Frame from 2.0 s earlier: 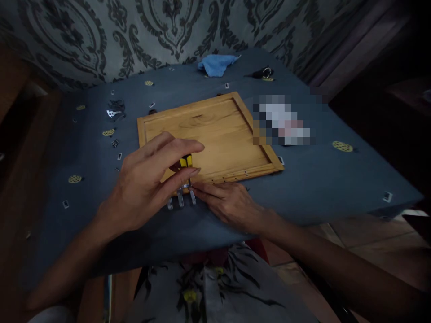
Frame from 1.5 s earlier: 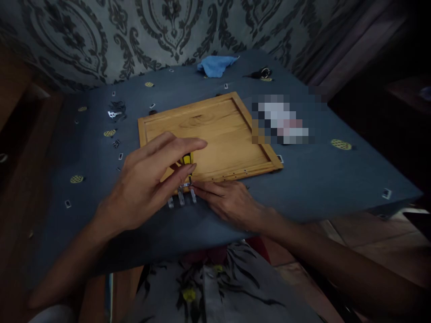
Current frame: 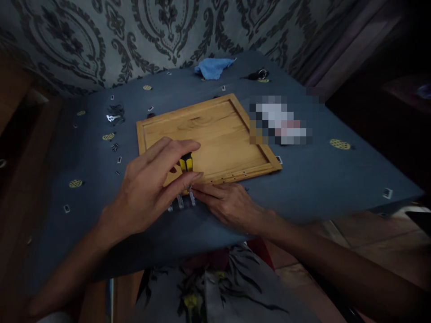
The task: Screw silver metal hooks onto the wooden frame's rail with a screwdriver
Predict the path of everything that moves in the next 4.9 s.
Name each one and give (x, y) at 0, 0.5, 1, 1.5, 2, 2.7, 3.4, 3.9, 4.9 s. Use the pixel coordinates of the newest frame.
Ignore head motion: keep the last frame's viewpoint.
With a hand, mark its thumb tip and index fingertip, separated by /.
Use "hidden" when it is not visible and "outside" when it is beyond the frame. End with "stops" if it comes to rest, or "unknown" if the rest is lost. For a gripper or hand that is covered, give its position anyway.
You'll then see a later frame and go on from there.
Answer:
yellow and black screwdriver: (187, 166) (186, 166) (186, 166) (186, 167) (187, 166) (185, 163) (184, 163) (173, 156) (183, 162)
left hand: (194, 171)/(203, 149) (191, 169)/(200, 150) (190, 169)/(201, 148) (190, 169)/(198, 149) (192, 168)/(197, 147) (189, 169)/(199, 147) (193, 171)/(198, 147) (178, 163)/(188, 135) (186, 168)/(195, 149)

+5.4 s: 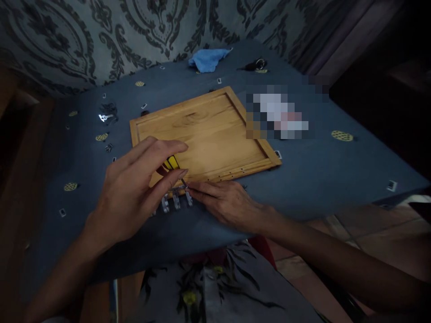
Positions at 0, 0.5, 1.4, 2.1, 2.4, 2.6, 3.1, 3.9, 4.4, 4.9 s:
yellow and black screwdriver: (172, 165) (162, 160) (174, 165) (173, 166) (173, 168) (172, 168) (173, 167) (179, 177) (178, 170) (178, 171)
left hand: (182, 168)/(187, 151) (168, 166)/(177, 143) (177, 169)/(187, 152) (177, 170)/(187, 149) (174, 171)/(190, 149) (169, 173)/(189, 149) (172, 172)/(190, 151) (180, 183)/(202, 166) (185, 176)/(187, 153) (187, 178)/(189, 157)

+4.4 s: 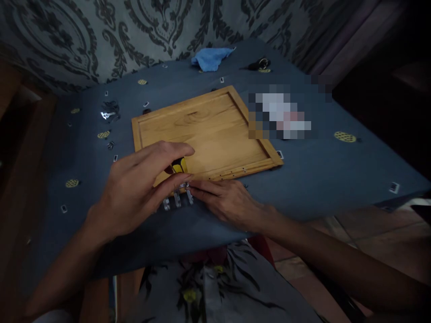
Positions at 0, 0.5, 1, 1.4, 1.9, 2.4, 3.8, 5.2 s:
left hand: (187, 173)/(190, 151) (189, 176)/(192, 155) (188, 170)/(193, 147) (180, 164)/(189, 149) (186, 165)/(185, 153) (182, 170)/(192, 159) (189, 173)/(192, 154) (183, 172)/(191, 146)

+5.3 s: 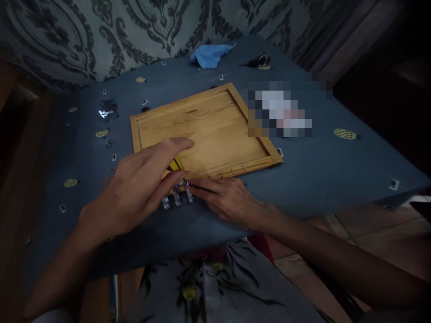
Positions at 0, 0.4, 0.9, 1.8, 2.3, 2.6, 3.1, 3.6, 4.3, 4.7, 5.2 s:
yellow and black screwdriver: (176, 166) (180, 168) (176, 165) (179, 167) (181, 168) (181, 174) (175, 165) (166, 162) (180, 170) (184, 172) (177, 169)
left hand: (182, 170)/(191, 146) (192, 174)/(195, 153) (179, 170)/(192, 140) (185, 171)/(197, 151) (184, 169)/(201, 154) (184, 177)/(204, 158) (179, 171)/(193, 148) (175, 168)/(182, 148) (187, 175)/(197, 156) (186, 174)/(203, 165) (182, 174)/(200, 168)

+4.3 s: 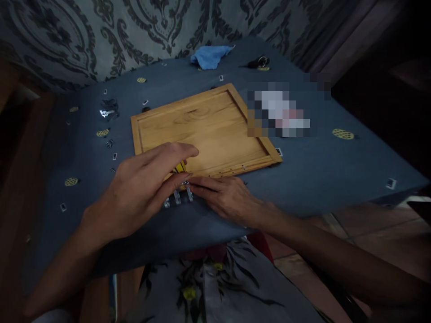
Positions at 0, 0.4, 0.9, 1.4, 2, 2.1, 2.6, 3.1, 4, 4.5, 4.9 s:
yellow and black screwdriver: (180, 168) (184, 170) (177, 167) (170, 164) (179, 169) (178, 168) (176, 167) (161, 161) (183, 163) (183, 167) (170, 157)
left hand: (187, 173)/(197, 154) (186, 172)/(203, 163) (183, 172)/(200, 166) (174, 167)/(187, 150) (184, 171)/(197, 157) (187, 170)/(194, 155) (182, 171)/(208, 141) (172, 165)/(187, 125) (189, 170)/(188, 148) (187, 173)/(196, 154) (180, 165)/(180, 145)

